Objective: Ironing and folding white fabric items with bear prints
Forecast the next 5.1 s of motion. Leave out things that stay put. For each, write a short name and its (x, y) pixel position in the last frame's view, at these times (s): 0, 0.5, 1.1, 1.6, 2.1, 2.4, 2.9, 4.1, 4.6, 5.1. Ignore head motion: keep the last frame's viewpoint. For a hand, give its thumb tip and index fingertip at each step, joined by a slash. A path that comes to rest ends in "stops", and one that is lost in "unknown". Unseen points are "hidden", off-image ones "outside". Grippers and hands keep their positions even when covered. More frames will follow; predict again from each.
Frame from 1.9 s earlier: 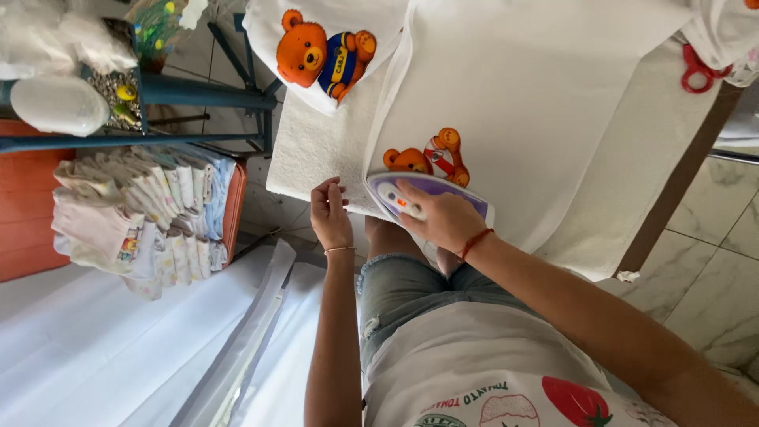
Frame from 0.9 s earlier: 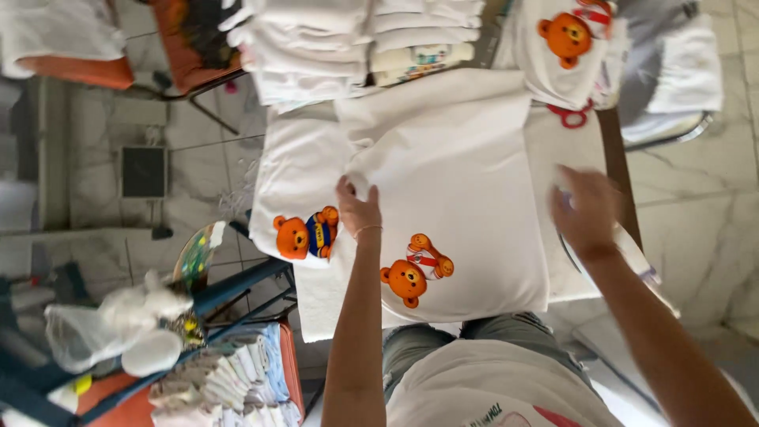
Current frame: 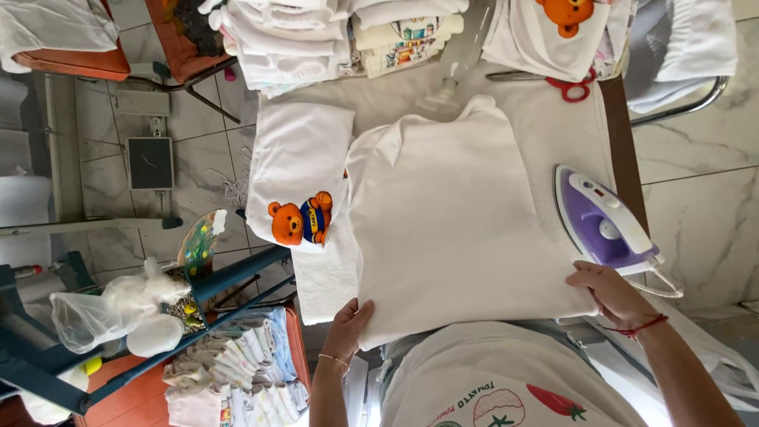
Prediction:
purple and white iron: (605, 222) (605, 222) (605, 222) (605, 222) (605, 222) (605, 222) (594, 214) (454, 225) (420, 202) (443, 180)
white cloth with red-and-white shirted bear print: (451, 225) (451, 223) (486, 155) (455, 204) (457, 202) (462, 249) (453, 224) (450, 215) (449, 234) (448, 233)
left hand: (371, 302)/(377, 302) (357, 294)/(351, 312) (264, 286)/(276, 279) (388, 284)/(374, 285) (382, 189)/(373, 191) (394, 316)/(395, 323) (390, 299)/(384, 301) (371, 275)/(362, 282) stops
right hand: (569, 282)/(562, 271) (574, 263)/(572, 271) (722, 215)/(736, 185) (534, 257)/(546, 263) (512, 205)/(531, 215) (557, 318)/(568, 328) (585, 215)/(610, 189) (439, 245)/(426, 217) (407, 221)/(413, 198) (442, 188)/(439, 160)

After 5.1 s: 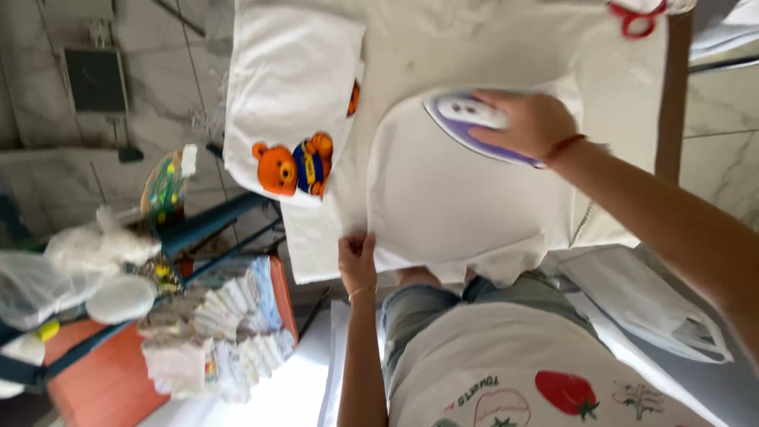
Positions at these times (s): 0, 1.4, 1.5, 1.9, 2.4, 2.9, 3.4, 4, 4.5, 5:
purple and white iron: (486, 127) (508, 167) (559, 137) (594, 247) (728, 154) (694, 186) (694, 186) (694, 186) (694, 186) (643, 178)
white cloth with red-and-white shirted bear print: (468, 190) (470, 188) (468, 186) (478, 172) (487, 179) (483, 213) (530, 135) (469, 131) (473, 138) (471, 140)
left hand: (372, 234)/(363, 240) (374, 234)/(359, 244) (374, 235)/(358, 245) (381, 235)/(368, 240) (395, 211)/(381, 210) (409, 279)/(403, 268) (341, 96)/(328, 62) (398, 257)/(386, 257) (408, 281)/(384, 273) (384, 275)/(383, 280)
right hand: (476, 136)/(476, 100) (477, 175)/(483, 147) (522, 145)/(532, 115) (546, 271)/(534, 238) (654, 142)/(698, 117) (573, 242)/(584, 242) outside (550, 242)/(575, 233) (582, 253)/(591, 249) (623, 148)/(651, 125)

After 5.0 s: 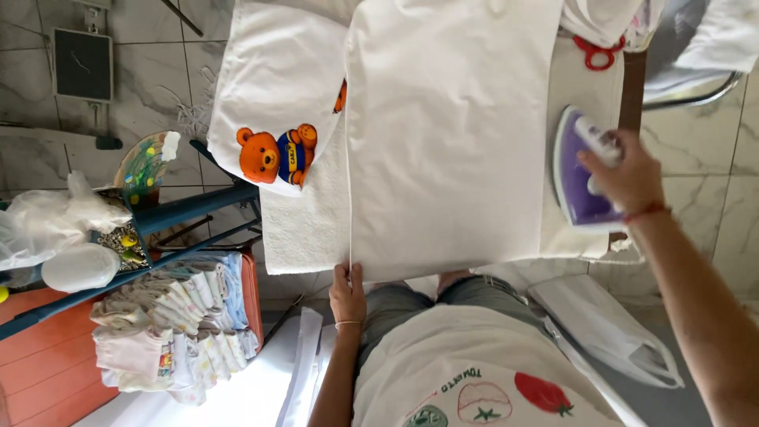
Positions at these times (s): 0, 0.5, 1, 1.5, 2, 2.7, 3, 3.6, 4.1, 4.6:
purple and white iron: (589, 168) (474, 212) (435, 161) (395, 139) (460, 207) (562, 165) (614, 161) (658, 145) stops
white cloth with red-and-white shirted bear print: (448, 142) (447, 138) (448, 145) (457, 138) (449, 136) (431, 138) (438, 138) (446, 138) (468, 143) (457, 133)
left hand: (356, 266)/(355, 272) (349, 266)/(351, 270) (348, 266)/(351, 269) (350, 266)/(352, 270) (352, 267)/(353, 268) (354, 274)/(348, 267) (376, 280)/(358, 273) (372, 290)/(361, 283) (351, 228)/(341, 216) (350, 186)/(345, 185)
right hand: (580, 155)/(605, 138) (470, 232)/(466, 204) (433, 172)/(441, 148) (389, 149)/(397, 124) (424, 221)/(434, 203) (527, 148)/(552, 142) (582, 136)/(613, 130) (519, 276)/(530, 259) (629, 205)/(632, 190) (576, 148)/(573, 154)

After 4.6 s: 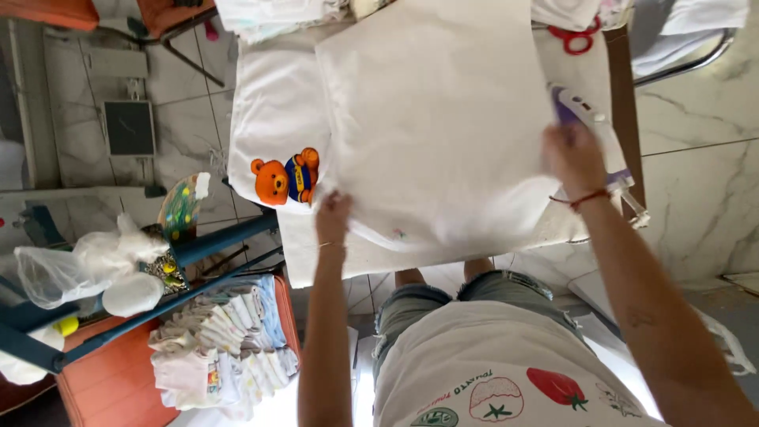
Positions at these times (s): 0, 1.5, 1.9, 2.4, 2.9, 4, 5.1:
purple and white iron: (584, 130) (460, 158) (464, 142) (427, 206) (399, 224) (587, 139) (587, 139)
white cloth with red-and-white shirted bear print: (436, 136) (426, 146) (426, 148) (426, 135) (431, 134) (431, 138) (481, 220)
left hand: (349, 198)/(346, 198) (363, 237)/(349, 237) (365, 237)/(355, 243) (356, 234)/(344, 228) (355, 239)/(345, 243) (372, 250)/(363, 249) (336, 360)/(325, 361)
right hand: (548, 132)/(550, 138) (467, 180)/(465, 148) (457, 158)/(462, 123) (422, 231)/(413, 203) (391, 250)/(377, 218) (520, 201)/(526, 178) (694, 287)/(648, 261)

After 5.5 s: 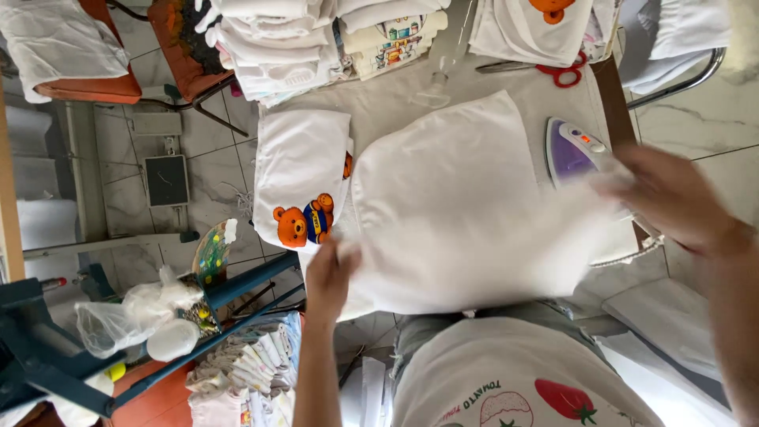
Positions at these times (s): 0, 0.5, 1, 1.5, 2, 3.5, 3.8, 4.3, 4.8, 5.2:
purple and white iron: (579, 154) (579, 154) (583, 167) (477, 143) (455, 143) (410, 203) (493, 142) (426, 141) (517, 128) (444, 135)
white cloth with red-and-white shirted bear print: (457, 213) (449, 187) (445, 192) (453, 200) (445, 197) stops
left hand: (353, 255)/(357, 260) (373, 203)/(375, 204) (375, 201)/(369, 186) (384, 156)/(367, 155) (370, 158)/(360, 143) (341, 267)/(341, 273) stops
right hand: (609, 184)/(601, 173) (526, 157)/(533, 159) (573, 150)/(608, 126) (456, 148)/(456, 128) (437, 152)/(440, 132) (393, 224)/(383, 201) (469, 140)/(477, 117) (406, 153)/(402, 133) (499, 126)/(500, 101) (428, 145)/(423, 122)

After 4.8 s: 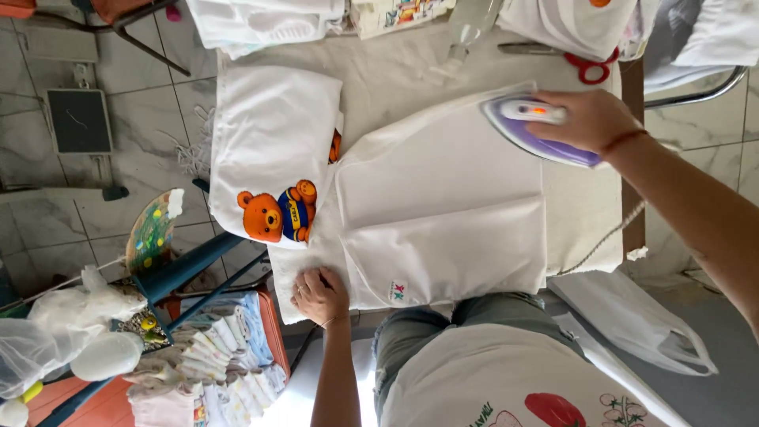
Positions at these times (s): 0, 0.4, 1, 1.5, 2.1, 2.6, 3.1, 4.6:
purple and white iron: (540, 128) (456, 126) (491, 146) (588, 182) (605, 187) (605, 187) (605, 187) (474, 176)
left hand: (319, 269)/(319, 280) (320, 268)/(320, 276) (321, 270)/(322, 280) (369, 289)/(361, 287) (386, 290)/(379, 296) (386, 276)/(382, 269) (354, 152)/(350, 148) (365, 299)/(354, 305)
right hand: (528, 128)/(529, 95) (441, 140)/(435, 108) (475, 151)/(478, 120) (581, 172)/(612, 143) (543, 277)/(555, 273) (537, 276)/(557, 268) (551, 135)/(560, 112) (442, 195)/(445, 162)

